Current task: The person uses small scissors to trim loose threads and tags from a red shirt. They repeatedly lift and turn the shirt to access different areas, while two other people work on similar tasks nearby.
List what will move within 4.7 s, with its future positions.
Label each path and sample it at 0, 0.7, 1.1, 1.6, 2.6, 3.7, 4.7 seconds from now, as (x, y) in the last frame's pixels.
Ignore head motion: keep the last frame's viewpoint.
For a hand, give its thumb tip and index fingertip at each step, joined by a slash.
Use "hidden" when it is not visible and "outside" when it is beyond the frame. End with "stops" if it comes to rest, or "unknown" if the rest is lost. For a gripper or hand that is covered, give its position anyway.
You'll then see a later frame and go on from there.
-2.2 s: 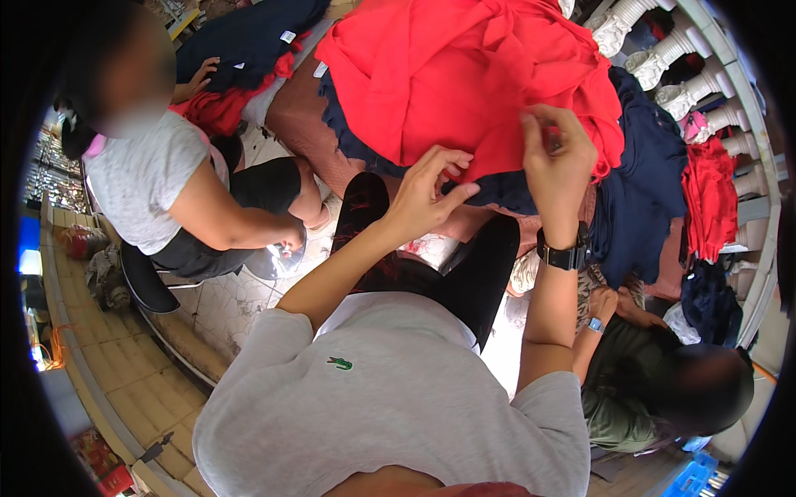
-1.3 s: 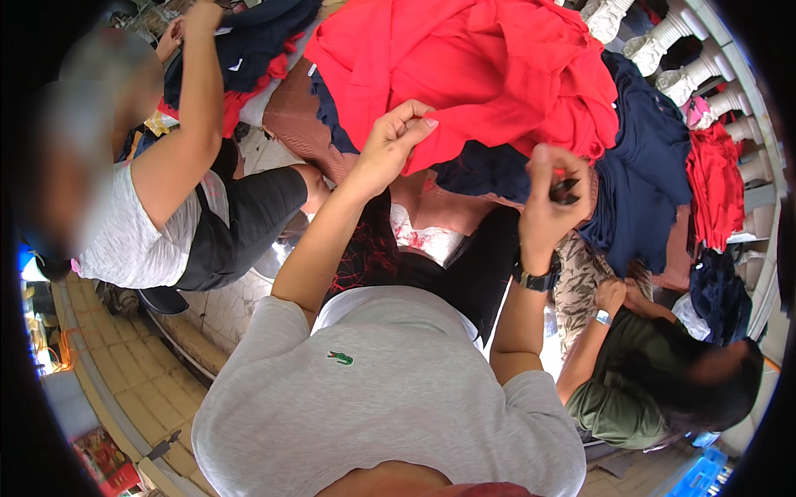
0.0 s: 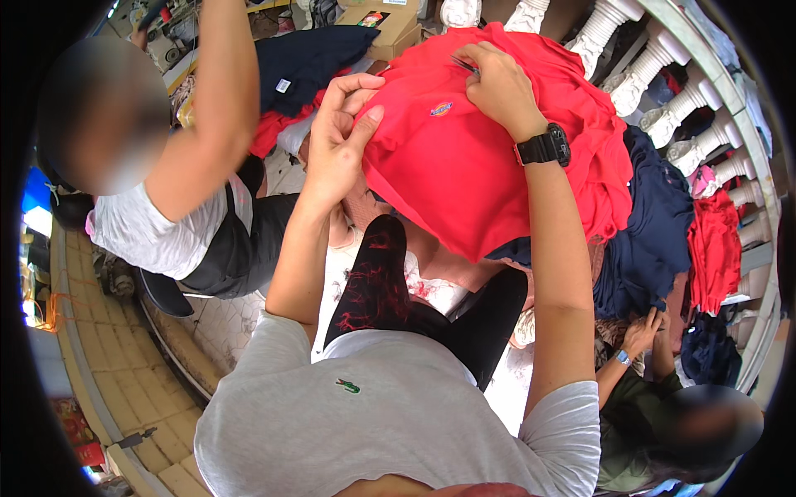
red shirt: (473, 149) (481, 137) (487, 142) (487, 147) (488, 146) (482, 147) (506, 138)
small thread scissors: (466, 66) (537, 57) (468, 107) (467, 114) (463, 100) (485, 70) (534, 210)
left hand: (381, 109)/(377, 79) (397, 125)/(405, 96) (433, 117)/(435, 109) (429, 104)/(430, 103) (420, 110)/(428, 106) (388, 169)/(381, 161) (491, 186)/(494, 164)
right hand: (472, 74)/(460, 58) (515, 64)/(518, 44) (457, 110)/(463, 98) (461, 113)/(457, 109) (455, 100)/(457, 94) (471, 83)/(468, 60) (521, 195)/(522, 192)

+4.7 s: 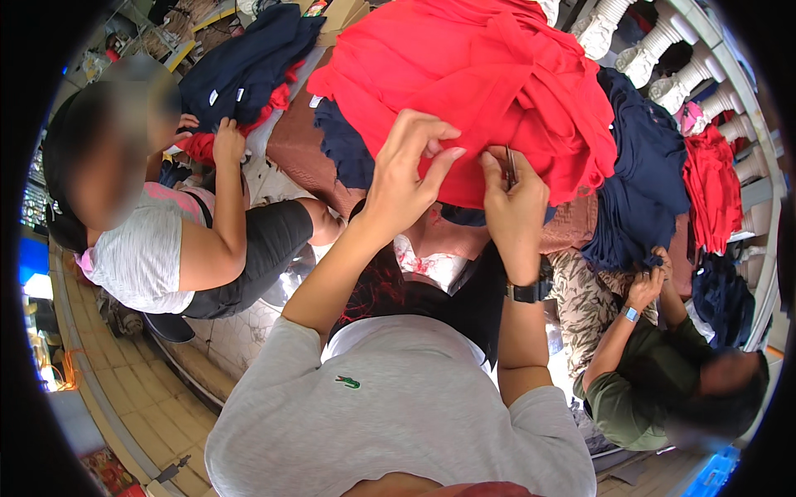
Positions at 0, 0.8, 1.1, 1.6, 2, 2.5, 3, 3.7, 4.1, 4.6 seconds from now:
small thread scissors: (510, 169) (509, 167) (519, 206) (438, 172) (438, 170) (493, 173) (475, 174) (447, 177) (492, 184) (519, 170)
left hand: (456, 151)/(453, 127) (403, 142)/(400, 130) (425, 149)/(421, 145) (421, 141)/(424, 141) (420, 146)/(423, 145) (445, 155)/(453, 138) (432, 147)/(428, 144) (437, 159)/(432, 162) (362, 103)/(353, 86) (371, 238)/(373, 232)
right hand: (492, 155)/(495, 151) (478, 149)/(480, 145) (490, 178)/(497, 173) (445, 143)/(421, 174) (441, 137)/(429, 172) (474, 152)/(466, 162) (474, 156)/(448, 180) (453, 144)/(445, 181) (466, 160)/(474, 160) (487, 154)/(485, 153)

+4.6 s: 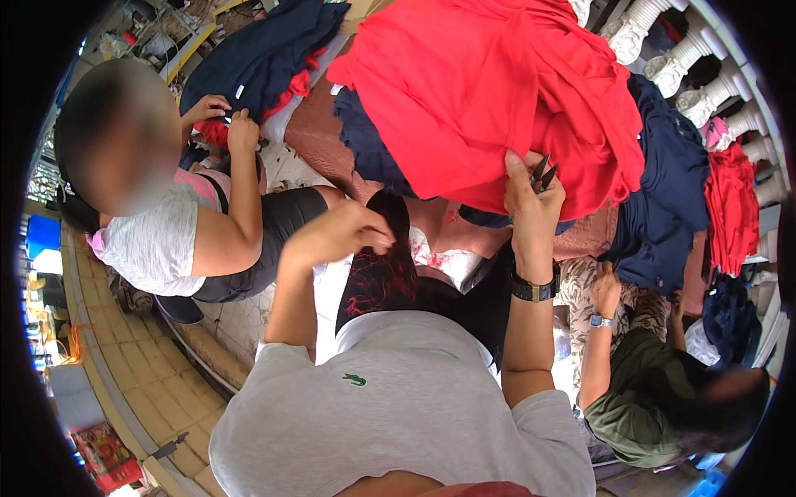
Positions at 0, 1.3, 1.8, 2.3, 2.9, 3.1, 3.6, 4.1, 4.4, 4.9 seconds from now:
small thread scissors: (542, 175) (493, 212) (464, 189) (480, 189) (496, 189) (498, 190) (501, 196) (499, 198) (484, 197) (459, 195)
left hand: (386, 234)/(388, 228) (463, 175)/(459, 174) (454, 180)/(449, 179) (449, 193)/(440, 186) (458, 179)/(458, 162) (459, 176)/(458, 163) (452, 174)/(449, 174) (459, 180)/(452, 173) (452, 174)/(446, 174) (446, 177)/(445, 178)
right hand: (511, 156)/(508, 155) (487, 209)/(470, 216) (476, 192)/(455, 216) (482, 199)/(483, 223) (479, 175)/(481, 172) (480, 176)/(475, 175) (479, 181)/(476, 186) (477, 184)/(474, 187) (486, 189)/(471, 201) (468, 189)/(447, 216)

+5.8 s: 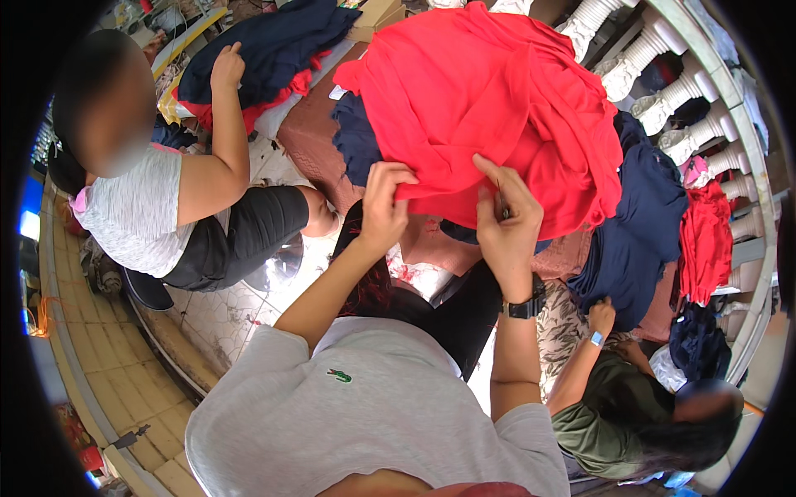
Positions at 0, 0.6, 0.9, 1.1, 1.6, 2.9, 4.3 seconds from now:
red shirt: (475, 122) (465, 135) (468, 122) (463, 124) (473, 123) (457, 142) (425, 44)
small thread scissors: (501, 206) (606, 90) (563, 36) (548, 46) (546, 115) (596, 304) hidden
left hand: (404, 192)/(412, 180) (327, 111)/(346, 108) (343, 104)/(361, 81) (357, 109)/(360, 84) (388, 77)/(384, 64) (295, 124)/(325, 128) outside
right hand: (487, 195)/(477, 163) (549, 72)/(586, 85) (542, 32)/(563, 25) (510, 43)/(525, 31) (527, 117)/(551, 103) (567, 288)/(578, 289) outside

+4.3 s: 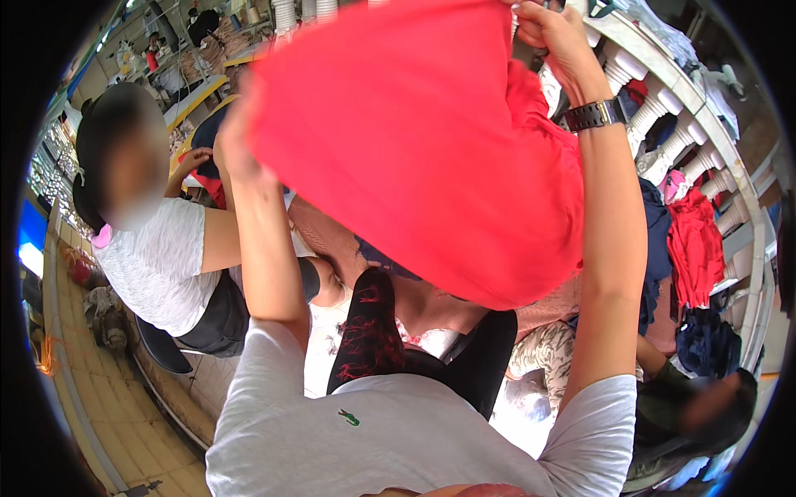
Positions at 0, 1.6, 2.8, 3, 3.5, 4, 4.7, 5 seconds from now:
red shirt: (423, 137) (467, 119) (486, 85) (479, 87) (517, 98) (484, 178) stops
small thread scissors: hidden (647, 110) hidden hidden hidden (638, 146) (496, 254) (496, 252)
left hand: (260, 92)/(289, 66) outside outside outside unknown
right hand: (518, 4)/outside (650, 59)/(656, 76) (684, 44)/(689, 64) (670, 45)/(671, 47) unknown

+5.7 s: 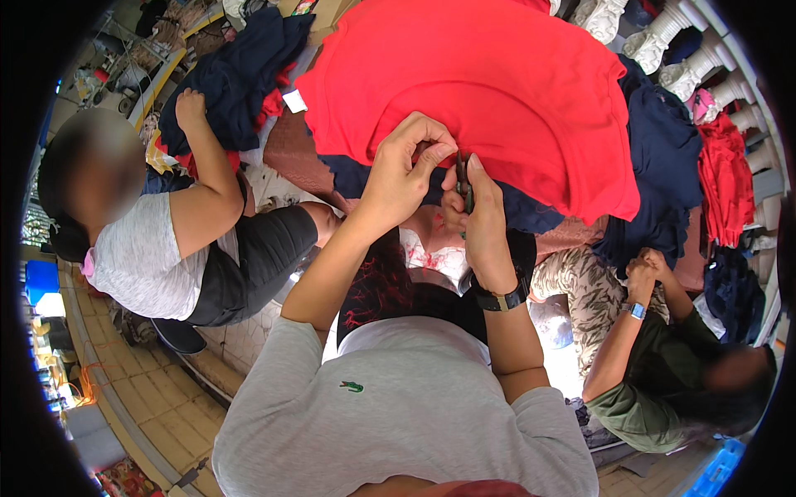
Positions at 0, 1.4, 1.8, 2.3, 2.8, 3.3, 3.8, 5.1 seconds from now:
red shirt: (473, 93) (471, 98) (470, 94) (464, 97) (466, 90) (468, 89) (467, 83) (490, 23)
small thread scissors: (464, 183) (456, 186) (453, 167) (473, 177) (492, 188) (491, 175) (636, 38) hidden
left hand: (448, 146)/(449, 150) (439, 147)/(436, 150) (439, 147)/(436, 152) (417, 256)/(420, 249) (440, 159)/(440, 142) (421, 127)/(426, 148) (332, 2)/(323, 11) unknown
right hand: (479, 157)/(450, 187) (465, 164)/(441, 192) (463, 148)/(446, 187) (476, 180)/(468, 211) (463, 168)/(459, 171) (468, 156)/(461, 176) (605, 35)/(609, 54) unknown

